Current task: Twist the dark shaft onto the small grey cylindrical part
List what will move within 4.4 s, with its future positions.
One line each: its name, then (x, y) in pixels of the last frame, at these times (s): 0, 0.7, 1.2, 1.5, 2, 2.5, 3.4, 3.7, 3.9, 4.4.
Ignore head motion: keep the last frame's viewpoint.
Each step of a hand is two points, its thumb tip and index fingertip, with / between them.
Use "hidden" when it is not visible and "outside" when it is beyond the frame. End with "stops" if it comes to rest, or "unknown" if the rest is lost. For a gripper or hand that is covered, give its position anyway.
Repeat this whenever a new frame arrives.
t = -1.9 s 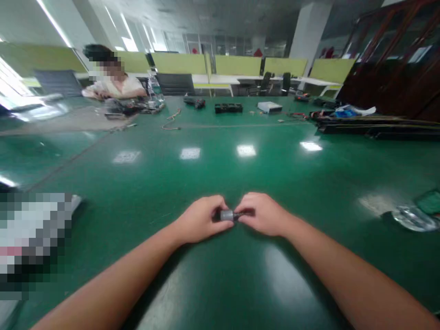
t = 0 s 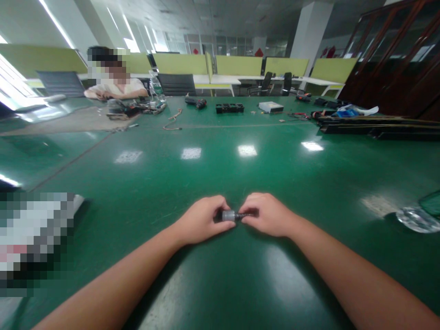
right hand: (243, 220)/(239, 219) (245, 220)/(241, 219) (248, 219)/(244, 218) (250, 218)/(246, 218) (256, 217)/(251, 216) (262, 214)/(256, 214) (246, 222)/(238, 213) (241, 220)/(235, 217) stops

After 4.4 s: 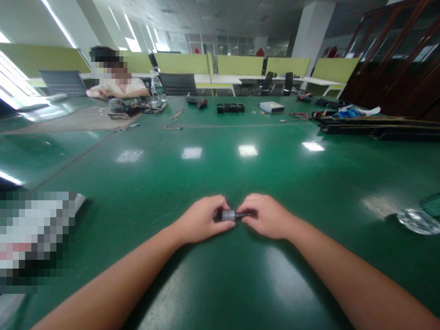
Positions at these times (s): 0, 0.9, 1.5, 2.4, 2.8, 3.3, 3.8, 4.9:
right hand: (244, 219)/(237, 218) (247, 219)/(240, 218) (249, 219)/(243, 219) (253, 219)/(250, 216) (254, 218)/(251, 216) (259, 215)/(255, 214) (251, 218)/(248, 217) (242, 220)/(237, 218)

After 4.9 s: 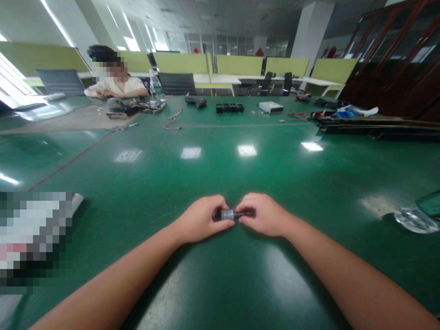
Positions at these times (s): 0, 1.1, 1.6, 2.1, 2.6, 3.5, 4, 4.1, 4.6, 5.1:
right hand: (240, 219)/(236, 218) (243, 219)/(237, 218) (245, 219)/(239, 218) (247, 220)/(241, 218) (247, 220)/(245, 217) (252, 219)/(249, 216) (256, 218)/(253, 216) (257, 217)/(254, 215) (247, 219)/(242, 215) (239, 221)/(234, 217)

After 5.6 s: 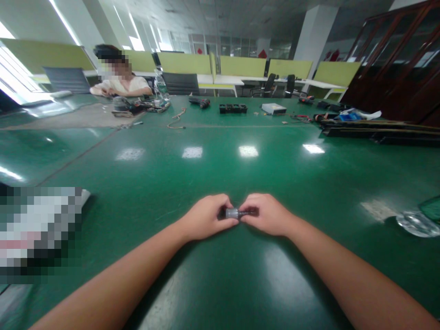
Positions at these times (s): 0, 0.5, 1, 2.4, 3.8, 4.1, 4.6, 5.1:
right hand: (243, 218)/(239, 217) (244, 219)/(240, 217) (245, 219)/(241, 217) (249, 218)/(246, 217) (257, 218)/(254, 215) (259, 217)/(256, 215) (253, 218)/(249, 217) (251, 218)/(241, 206)

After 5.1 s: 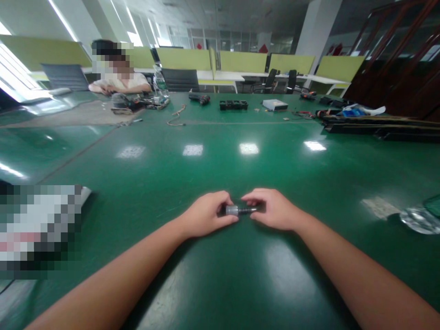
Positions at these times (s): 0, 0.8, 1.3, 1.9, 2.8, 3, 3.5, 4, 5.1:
right hand: (252, 215)/(241, 203) (244, 215)/(238, 213) (246, 215)/(241, 214) (248, 215)/(242, 214) (251, 215)/(245, 213) (252, 215)/(245, 213) (254, 214)/(247, 213) (256, 214)/(251, 214) (263, 214)/(257, 213)

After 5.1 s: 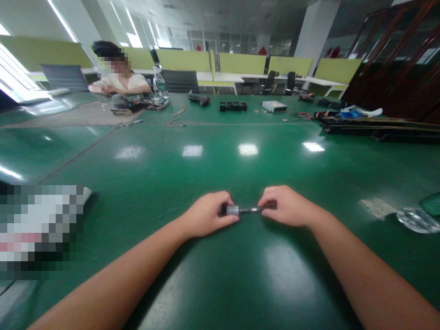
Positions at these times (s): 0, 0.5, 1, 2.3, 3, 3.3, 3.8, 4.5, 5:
right hand: (265, 213)/(259, 211) (261, 212)/(255, 211) (253, 213)/(244, 202) (249, 214)/(244, 212) (250, 214)/(245, 214) (251, 215)/(245, 213) (251, 214)/(246, 213) (253, 214)/(248, 213) (256, 214)/(251, 213)

